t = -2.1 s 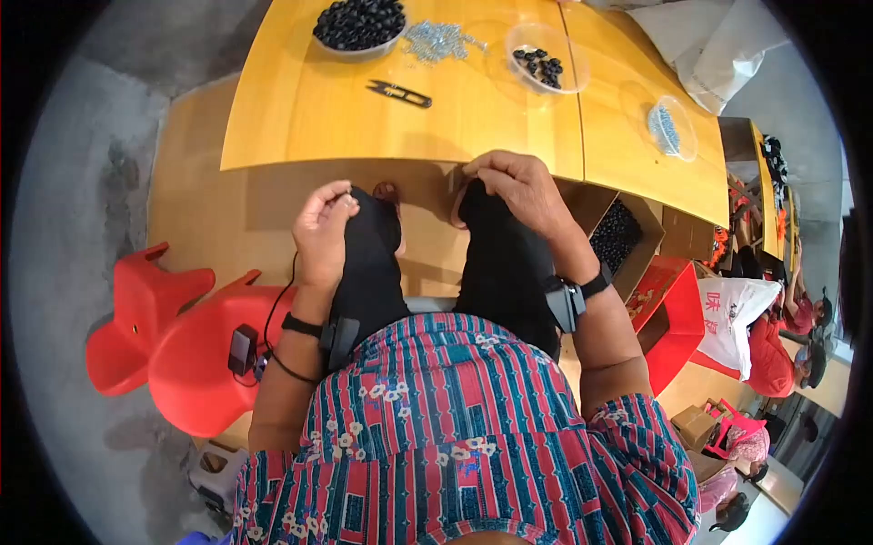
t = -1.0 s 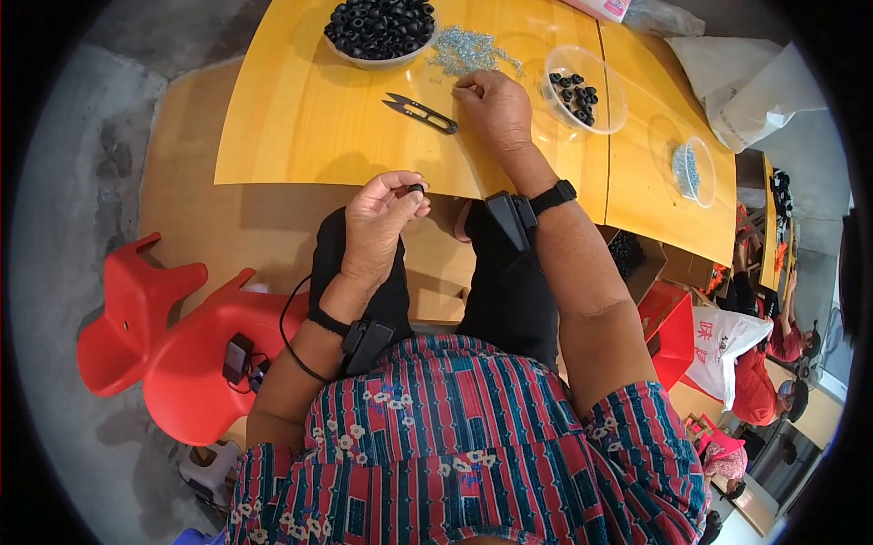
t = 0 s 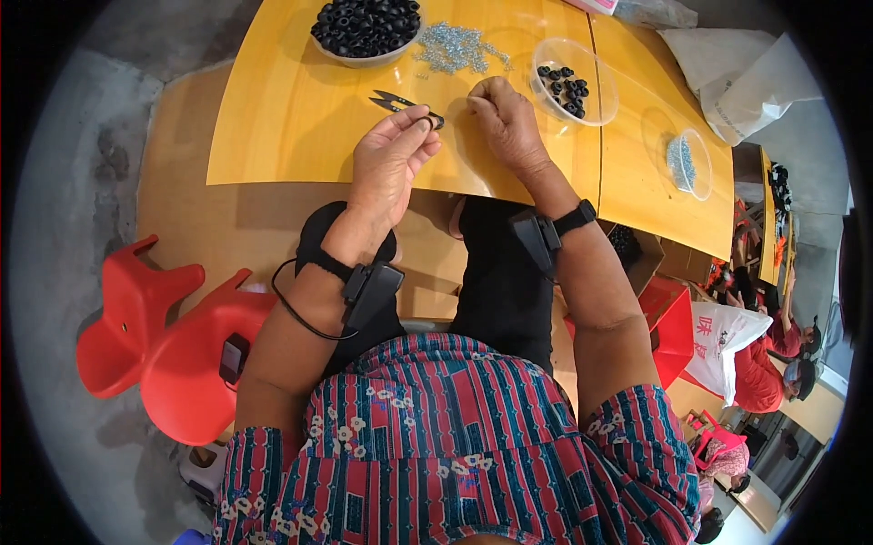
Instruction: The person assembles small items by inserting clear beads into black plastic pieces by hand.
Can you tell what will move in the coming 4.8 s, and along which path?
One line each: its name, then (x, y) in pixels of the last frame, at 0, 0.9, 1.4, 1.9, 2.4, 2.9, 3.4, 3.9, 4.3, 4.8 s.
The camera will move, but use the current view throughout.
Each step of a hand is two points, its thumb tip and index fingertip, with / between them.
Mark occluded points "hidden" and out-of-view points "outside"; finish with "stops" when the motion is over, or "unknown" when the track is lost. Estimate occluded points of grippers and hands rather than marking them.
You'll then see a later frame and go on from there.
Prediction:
black plastic round shell: (431, 120) (440, 78) (452, 87) (461, 97) (475, 108) (487, 114) stops
small black plastic plug: hidden hidden hidden hidden (519, 146) hidden hidden hidden hidden (507, 123)
tiny clear bead: (471, 98) (449, 76) (461, 86) (471, 99) hidden hidden hidden hidden hidden hidden
left hand: (423, 125)/(425, 111) (427, 77)/(438, 63) (443, 88)/(446, 73) (453, 101)/(453, 87) (462, 111)/(466, 96) (477, 114)/(481, 101) (484, 120)/(486, 110) stops
right hand: (476, 100)/(479, 101) (456, 79)/(449, 73) (471, 91)/(468, 85) (481, 103)/(474, 94) (527, 111)/(508, 93) (511, 111)/(518, 72) (515, 122)/(499, 93) (508, 118)/(505, 81) (511, 126)/(504, 92) (504, 128)/(508, 91)

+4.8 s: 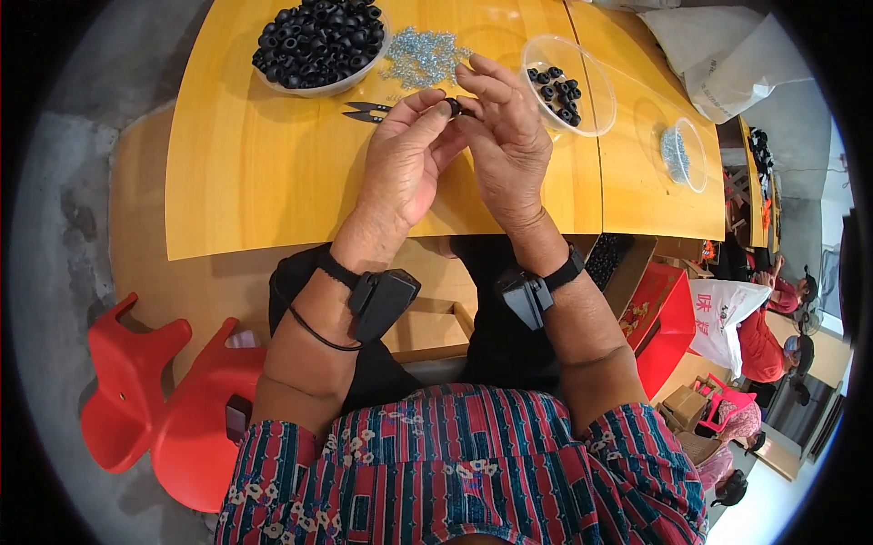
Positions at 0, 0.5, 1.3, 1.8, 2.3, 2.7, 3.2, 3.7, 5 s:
small black plastic plug: (468, 113) (466, 113) (459, 111) (473, 105) (482, 98) (481, 102) stops
right hand: (464, 118)/(467, 79) (462, 118)/(451, 77) (460, 120)/(462, 82) (473, 117)/(470, 101) (488, 106)/(478, 91) (489, 110)/(481, 95) (488, 110)/(480, 95) (480, 110)/(477, 95) (479, 117)/(482, 101)

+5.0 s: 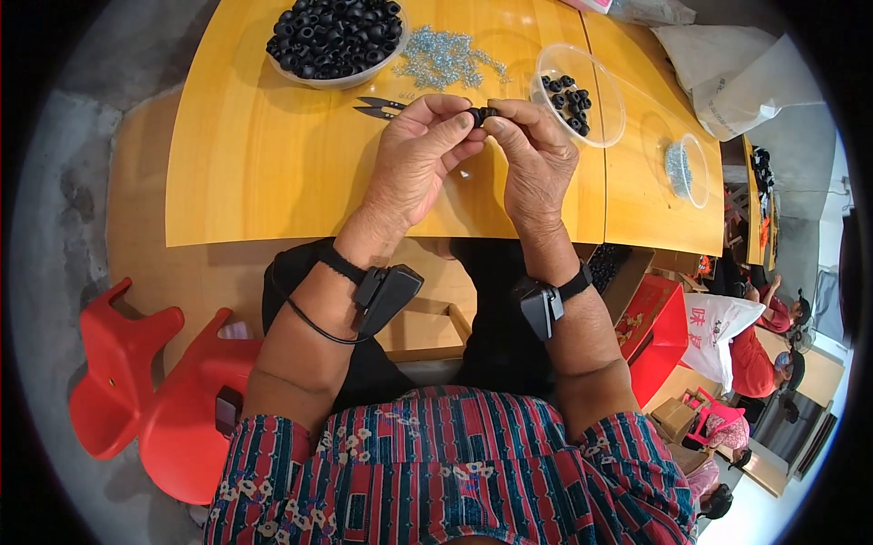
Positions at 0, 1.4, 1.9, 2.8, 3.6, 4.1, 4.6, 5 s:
black plastic round shell: (473, 119) (474, 116) (473, 119) (471, 130) (462, 121) (460, 120) (462, 107) (459, 106)
small black plastic plug: (488, 113) (485, 115) (484, 120) (480, 133) (469, 127) (468, 126) (473, 110) (473, 108)
left hand: (458, 116)/(462, 105) (457, 115)/(460, 103) (460, 116)/(463, 104) (463, 125)/(462, 93) (448, 112)/(459, 92) (446, 113)/(458, 91) (449, 105)/(453, 84) (447, 105)/(451, 86)
right hand: (490, 125)/(493, 109) (484, 126)/(490, 111) (491, 128)/(490, 110) (478, 143)/(458, 118) (463, 140)/(460, 108) (465, 139)/(456, 108) (468, 122)/(476, 103) (475, 121)/(482, 109)

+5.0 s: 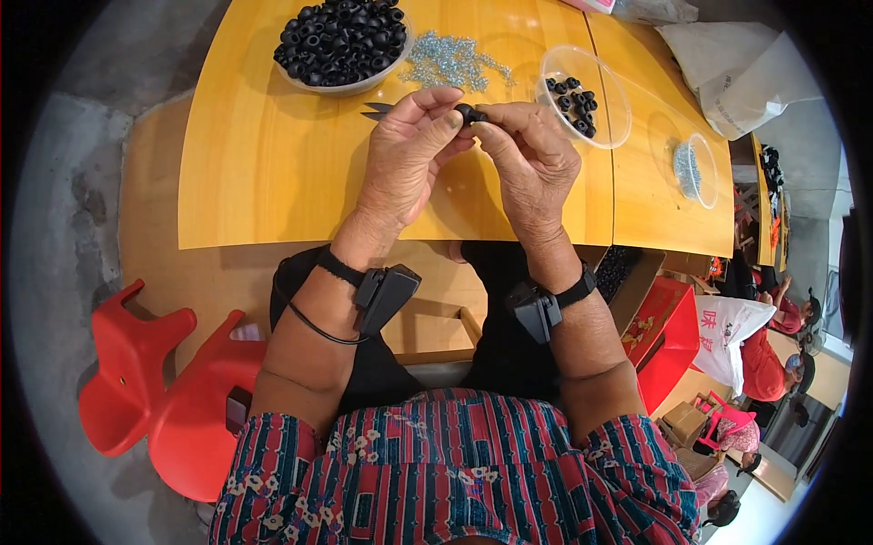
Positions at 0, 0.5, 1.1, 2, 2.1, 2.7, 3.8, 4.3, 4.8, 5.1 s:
black plastic round shell: (464, 114) (464, 112) (460, 111) (466, 116) (467, 116) (470, 123) (469, 142) (478, 139) (466, 121) (469, 125)
small black plastic plug: (477, 116) (479, 114) (474, 111) (478, 119) (479, 119) (479, 128) (479, 146) (486, 145) (468, 128) (472, 132)
left hand: (451, 114)/(455, 95) (453, 115)/(454, 97) (449, 115)/(449, 98) (453, 117)/(457, 103) (453, 117)/(458, 104) (458, 119)/(450, 92) (467, 137)/(466, 108) (479, 137)/(479, 110) (487, 146)/(474, 105) (488, 148)/(476, 108)
right hand: (480, 129)/(486, 117) (479, 128)/(484, 117) (483, 124)/(483, 115) (483, 127)/(484, 123) (483, 127)/(484, 123) (483, 133)/(465, 105) (479, 152)/(459, 135) (482, 152)/(466, 132) (472, 137)/(463, 112) (476, 140)/(465, 116)

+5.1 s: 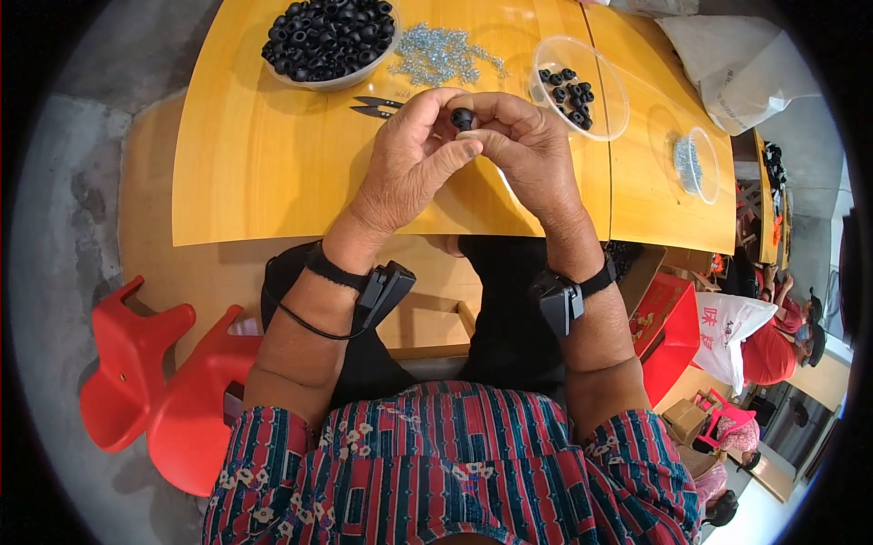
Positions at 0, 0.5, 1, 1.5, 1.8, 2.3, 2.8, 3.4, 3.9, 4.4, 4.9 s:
small black plastic plug: (465, 125) (468, 130) (462, 128) (465, 115) (465, 113) (464, 113) (465, 111) (467, 109) (476, 104) stops
left hand: (482, 142)/(470, 102) (480, 142)/(476, 113) (440, 112)/(461, 98) (437, 110)/(455, 98) (439, 110)/(451, 99) (441, 110)/(451, 100) (438, 107)/(453, 100) (443, 109)/(455, 99) (442, 107)/(455, 96) stops
right hand: (470, 133)/(458, 109) (469, 142)/(462, 115) (458, 140)/(451, 107) (468, 122)/(470, 113) (467, 122)/(476, 110) (470, 120)/(476, 108) (468, 119)/(469, 100) (471, 118)/(476, 105) (479, 112)/(484, 100) stops

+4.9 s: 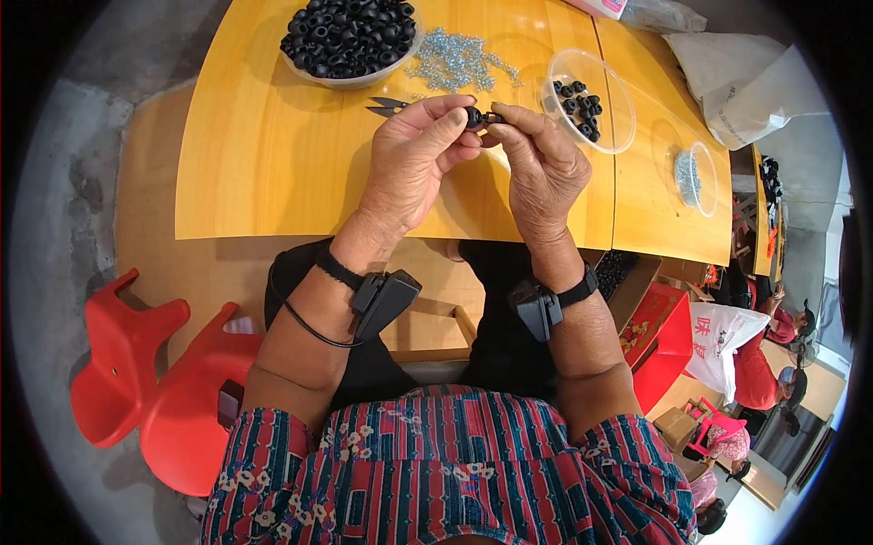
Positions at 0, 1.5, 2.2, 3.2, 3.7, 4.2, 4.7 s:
left hand: (454, 113)/(469, 104) (458, 115)/(469, 105) (460, 116)/(470, 102) (462, 117)/(470, 106) (464, 117)/(473, 108) (471, 124)/(479, 114) (462, 119)/(472, 111)
right hand: (492, 128)/(500, 112) (488, 131)/(495, 114) (488, 125)/(495, 114) (489, 128)/(495, 121) stops

